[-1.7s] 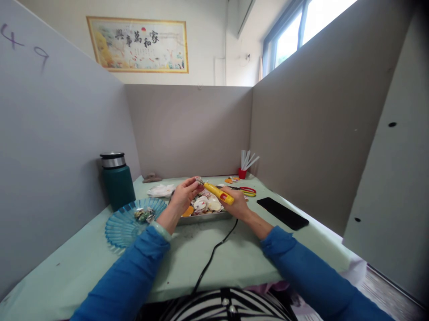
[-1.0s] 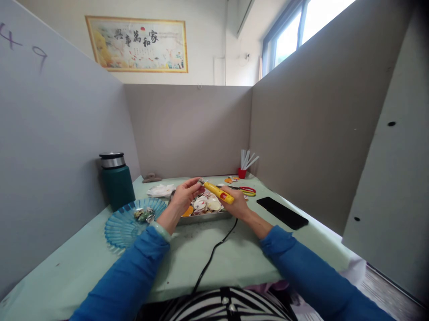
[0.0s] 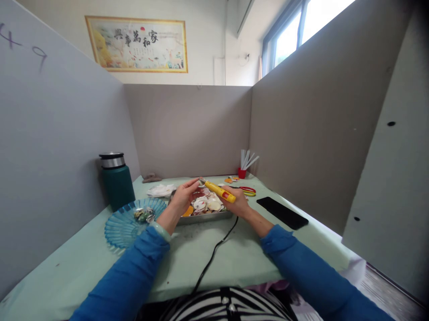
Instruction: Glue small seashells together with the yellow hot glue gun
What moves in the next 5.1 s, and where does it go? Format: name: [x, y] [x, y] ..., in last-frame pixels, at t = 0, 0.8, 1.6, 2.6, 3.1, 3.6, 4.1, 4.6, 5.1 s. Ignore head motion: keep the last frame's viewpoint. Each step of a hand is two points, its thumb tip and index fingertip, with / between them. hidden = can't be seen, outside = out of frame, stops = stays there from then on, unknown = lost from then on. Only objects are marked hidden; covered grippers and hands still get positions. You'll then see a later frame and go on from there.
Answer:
small grayish seashell piece: [200, 182] [201, 183] [200, 183] [201, 182] [201, 182] [155, 187] hidden hidden hidden
left hand: [200, 183]/[202, 179] [200, 182]/[202, 180] [200, 182]/[201, 180] [200, 182]/[200, 179] [200, 183]/[199, 180] [160, 192]/[157, 188] unknown

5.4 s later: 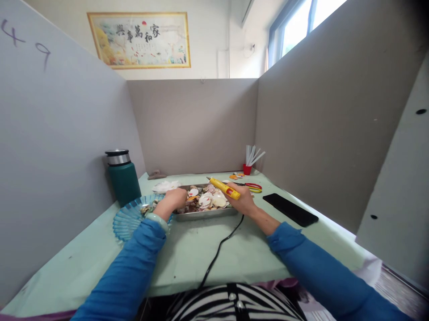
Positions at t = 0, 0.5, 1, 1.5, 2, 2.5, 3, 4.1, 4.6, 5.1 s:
orange scallop shell: [190, 200] [197, 199] [195, 189] [208, 197] stops
left hand: [182, 205]/[185, 204] [196, 208]/[193, 200] [196, 194]/[193, 183] [195, 212]/[193, 206] [189, 195]/[189, 193] [187, 210]/[190, 208] [200, 204]/[202, 199] [184, 202]/[190, 201] [193, 210]/[194, 204] [194, 199]/[193, 199]

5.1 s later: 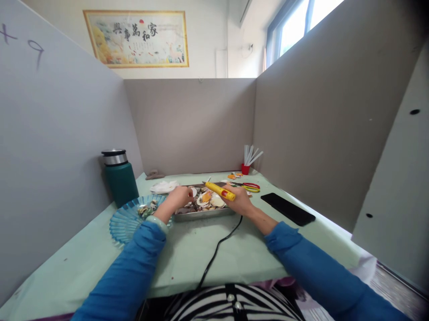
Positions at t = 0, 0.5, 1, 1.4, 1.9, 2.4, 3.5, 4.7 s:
yellow hot glue gun: [221, 191] [221, 191] [219, 190] [220, 190] [228, 184] [223, 188] [223, 188] [225, 185]
small white seashell: hidden hidden hidden [198, 191] [202, 180] [203, 181] [200, 177] [200, 179]
left hand: [193, 199]/[192, 200] [197, 196]/[192, 201] [194, 203]/[198, 200] [198, 195]/[197, 197] [200, 182]/[203, 179] [200, 183]/[203, 180] [205, 181]/[200, 175] [203, 179]/[201, 177]

